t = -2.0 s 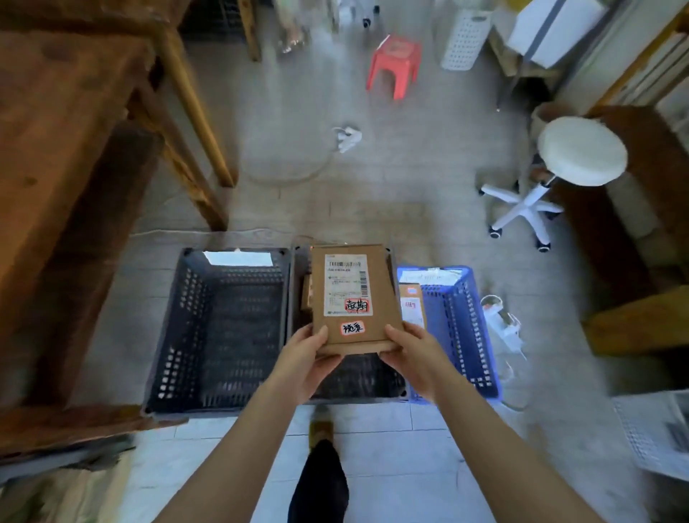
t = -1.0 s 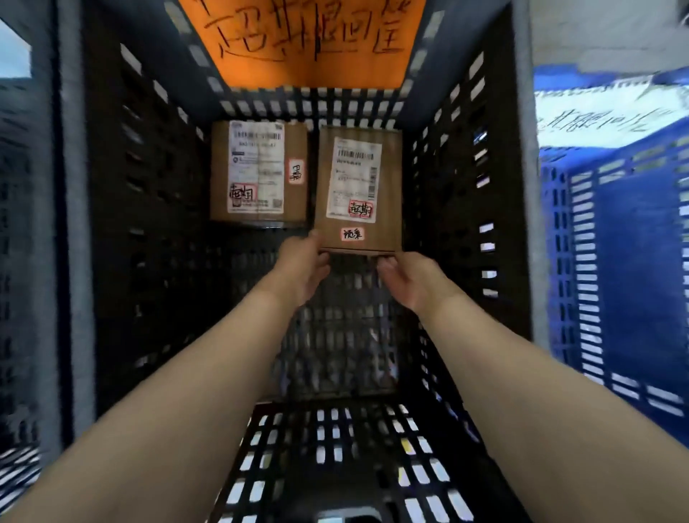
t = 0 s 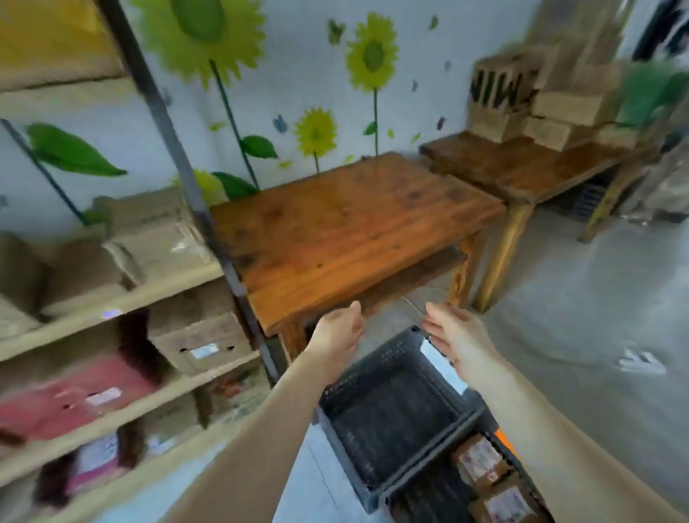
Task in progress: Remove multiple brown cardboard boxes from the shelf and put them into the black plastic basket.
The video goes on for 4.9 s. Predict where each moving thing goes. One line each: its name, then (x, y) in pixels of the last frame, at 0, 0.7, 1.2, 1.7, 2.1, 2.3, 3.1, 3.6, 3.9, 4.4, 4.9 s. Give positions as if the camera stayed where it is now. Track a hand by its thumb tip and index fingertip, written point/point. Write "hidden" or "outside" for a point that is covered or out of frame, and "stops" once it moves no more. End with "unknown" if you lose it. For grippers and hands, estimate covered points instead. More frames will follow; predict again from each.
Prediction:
left hand: (357, 301)/(366, 315) outside outside outside outside outside outside outside outside outside outside
right hand: (424, 304)/(427, 308) outside outside outside outside outside outside outside outside outside outside

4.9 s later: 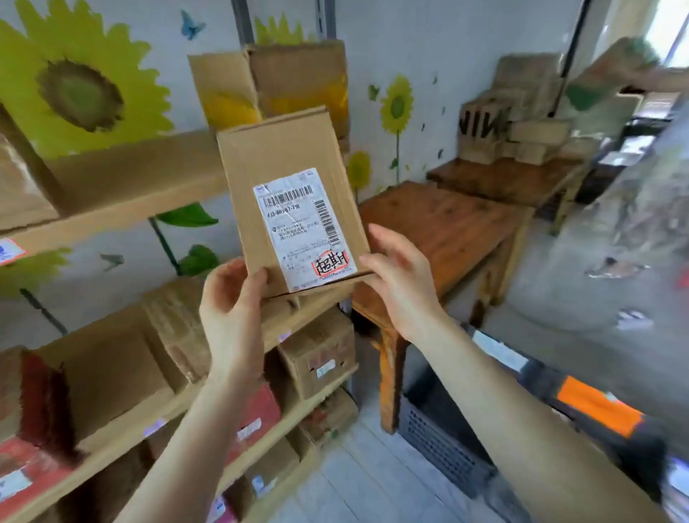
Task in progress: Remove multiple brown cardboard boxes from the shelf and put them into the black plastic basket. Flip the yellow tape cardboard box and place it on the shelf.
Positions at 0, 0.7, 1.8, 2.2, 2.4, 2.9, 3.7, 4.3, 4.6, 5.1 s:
flat brown cardboard box: (293, 204) (635, 359) (596, 463) (597, 463) (601, 457) (601, 457) hidden hidden hidden hidden
cardboard box with yellow tape: (274, 86) (274, 86) (274, 86) (274, 86) (274, 86) (274, 86) (274, 86) (274, 86) (288, 103) (233, 74)
left hand: (257, 269)/(253, 261) (598, 371)/(585, 367) (568, 466)/(564, 473) (569, 469)/(566, 475) (570, 460)/(566, 468) (554, 356)/(556, 362) (370, 280)/(374, 280) (273, 133)/(266, 139) (260, 104)/(261, 113) (168, 61)/(176, 70)
right hand: (358, 258)/(361, 229) (681, 408)/(670, 398) (602, 493)/(602, 500) (605, 492)/(604, 500) (604, 480)/(599, 480) (595, 365)/(592, 372) (433, 232)/(427, 234) (355, 101)/(348, 101) (331, 54)/(340, 42) (299, 34)/(301, 28)

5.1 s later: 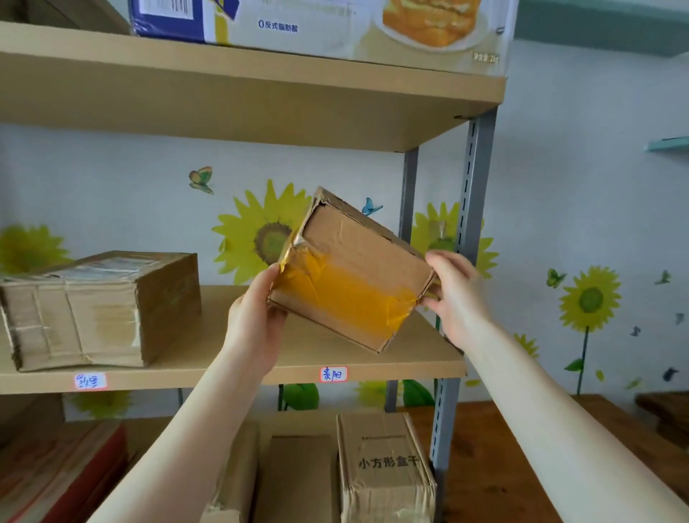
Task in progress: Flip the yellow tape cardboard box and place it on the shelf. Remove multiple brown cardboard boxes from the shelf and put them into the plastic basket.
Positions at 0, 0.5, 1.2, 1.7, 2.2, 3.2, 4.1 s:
cardboard box with yellow tape: (351, 271) (350, 247) (361, 271) (408, 307) (412, 296) stops
brown box with black Chinese print: (385, 467) (385, 467) (385, 467) (385, 467) (385, 467) (364, 453) (391, 462)
left hand: (279, 266)/(286, 270) (293, 243)/(299, 226) (298, 251)/(290, 248) (371, 292)/(356, 271) (343, 406)/(353, 399) (340, 466)/(337, 457) (334, 505)/(328, 500)
right hand: (421, 253)/(424, 249) (377, 233)/(382, 237) (427, 280)/(414, 278) (479, 306)/(461, 323) (486, 406)/(470, 403) (410, 477)/(405, 482) outside

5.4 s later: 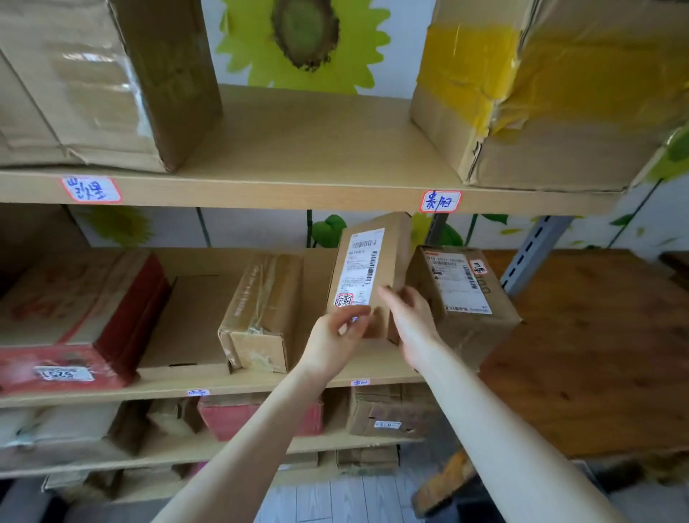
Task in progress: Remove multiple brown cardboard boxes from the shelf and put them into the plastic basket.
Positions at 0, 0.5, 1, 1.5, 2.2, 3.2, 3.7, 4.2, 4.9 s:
flat brown cardboard box: (369, 274) (363, 289) (439, 466) outside outside hidden hidden hidden hidden
narrow brown box with clear tape: (262, 311) (262, 311) (262, 311) (262, 311) (262, 311) (262, 311) (262, 311) (262, 311) (271, 300)
left hand: (362, 318)/(366, 306) (322, 312)/(310, 307) (378, 412)/(373, 430) outside outside outside outside (171, 384)/(174, 374) (252, 325)/(242, 321)
right hand: (375, 286)/(379, 289) (392, 290)/(393, 282) (465, 453)/(471, 437) outside outside outside (393, 515)/(388, 511) (281, 349)/(295, 355) (301, 313)/(307, 301)

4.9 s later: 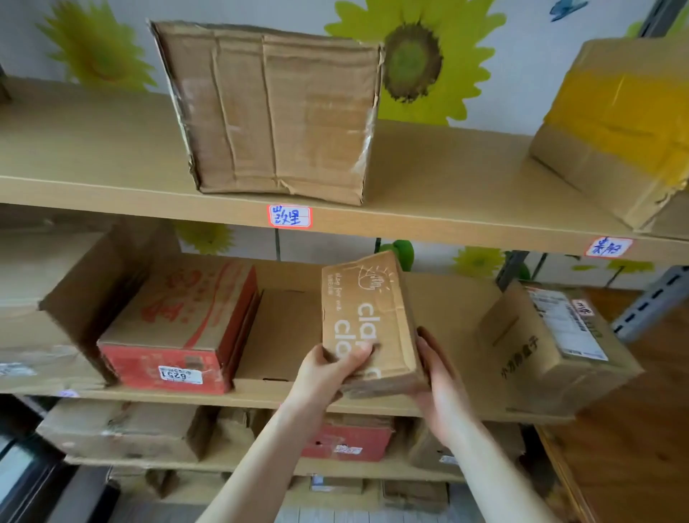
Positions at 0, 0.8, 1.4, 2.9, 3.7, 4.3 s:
narrow brown box with clear tape: (370, 324) (428, 384) hidden outside stops
left hand: (380, 351)/(354, 343) (395, 406)/(393, 391) unknown
right hand: (413, 341)/(410, 328) (468, 408)/(442, 396) unknown

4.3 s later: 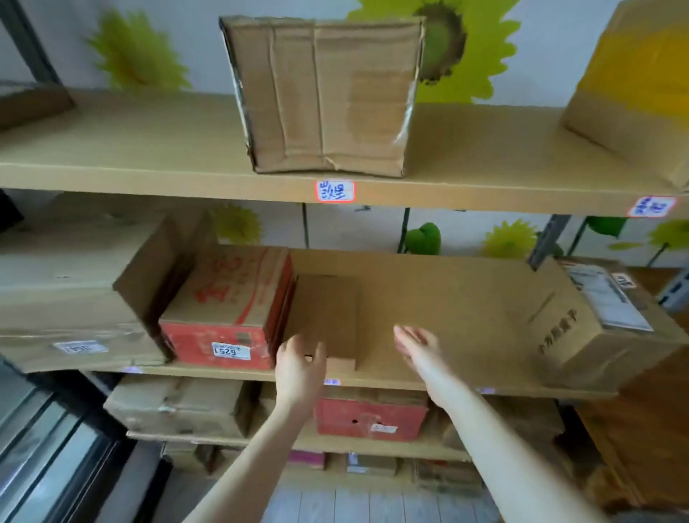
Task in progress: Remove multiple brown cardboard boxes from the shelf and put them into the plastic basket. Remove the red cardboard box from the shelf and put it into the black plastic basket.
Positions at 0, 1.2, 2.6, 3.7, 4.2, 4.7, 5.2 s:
flat brown cardboard box: (323, 318) (368, 284) outside outside outside outside hidden
left hand: (320, 342)/(304, 337) (368, 339)/(369, 313) outside outside outside outside outside
right hand: (393, 331)/(397, 342) (372, 284)/(362, 296) outside outside outside outside outside

